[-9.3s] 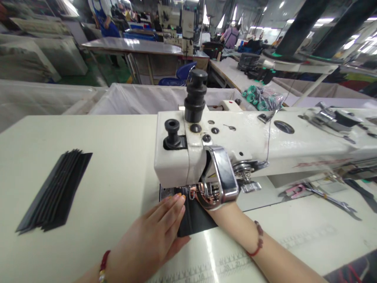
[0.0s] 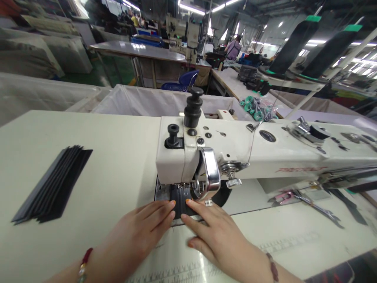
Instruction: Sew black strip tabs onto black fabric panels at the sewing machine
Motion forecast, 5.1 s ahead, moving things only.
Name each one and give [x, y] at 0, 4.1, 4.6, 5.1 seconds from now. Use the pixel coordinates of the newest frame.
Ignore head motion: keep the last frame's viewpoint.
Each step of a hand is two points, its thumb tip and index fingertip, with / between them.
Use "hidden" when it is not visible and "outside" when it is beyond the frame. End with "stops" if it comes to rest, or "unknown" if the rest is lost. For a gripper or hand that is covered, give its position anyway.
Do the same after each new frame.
black fabric panel: [206, 200] [121, 167] stops

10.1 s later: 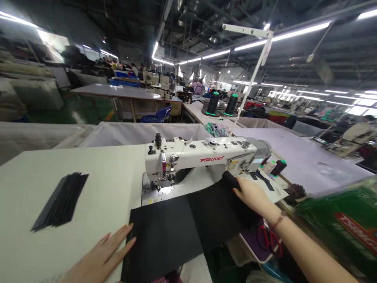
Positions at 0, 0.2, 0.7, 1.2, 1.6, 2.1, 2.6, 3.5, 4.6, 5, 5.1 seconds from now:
black fabric panel: [190, 224] [188, 220] [190, 205] [192, 192] [193, 205] [193, 205] [194, 202] [193, 202] [191, 200] [193, 197] [193, 196]
black strip tab: hidden hidden hidden [51, 184] [135, 220] [143, 221] [157, 221] [158, 221] [158, 214] stops
right hand: [235, 189]/[235, 183] [197, 201]/[198, 193] unknown

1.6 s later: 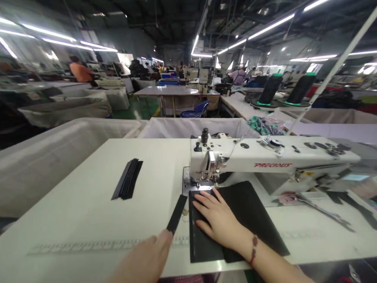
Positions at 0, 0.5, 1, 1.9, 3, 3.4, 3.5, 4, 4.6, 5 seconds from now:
black fabric panel: [239, 219] [240, 219] [240, 216] [239, 215] [237, 211] [239, 209] [239, 208] [239, 208] [236, 208] [237, 211]
black strip tab: [176, 215] [183, 219] [197, 223] [198, 223] [198, 215] stops
left hand: [146, 249]/[168, 236] [174, 215]/[185, 208] [188, 228]/[198, 221] [188, 231]/[198, 216] [188, 215]/[197, 202] [187, 218]/[197, 203] [187, 218]/[197, 203] [187, 216]/[198, 202] [194, 230]/[199, 213] [192, 237]/[198, 222]
right hand: [198, 222]/[194, 203] [203, 223]/[198, 203] [210, 222]/[199, 206] [212, 220]/[199, 203] [206, 207]/[199, 191] [207, 206]/[199, 190] [207, 206]/[199, 190] [207, 206]/[199, 190] [208, 230]/[200, 211] [209, 237]/[202, 215]

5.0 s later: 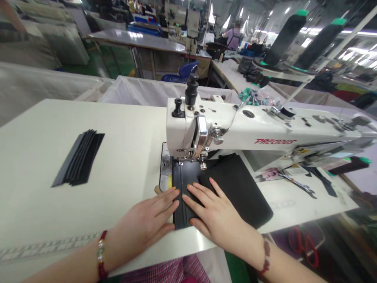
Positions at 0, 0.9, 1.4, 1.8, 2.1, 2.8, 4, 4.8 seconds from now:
black fabric panel: [224, 190] [215, 188] [220, 189] [226, 187] [227, 186] [225, 183] [222, 177] [214, 174]
black strip tab: [178, 197] [182, 192] [182, 196] [179, 196] [179, 195] [178, 188] [178, 178] [189, 179]
right hand: [192, 219]/[184, 197] [195, 221]/[188, 200] [198, 224]/[194, 197] [199, 219]/[191, 194] [198, 217]/[191, 193] [196, 206]/[190, 183] [194, 192]/[190, 173] [216, 202]/[212, 182]

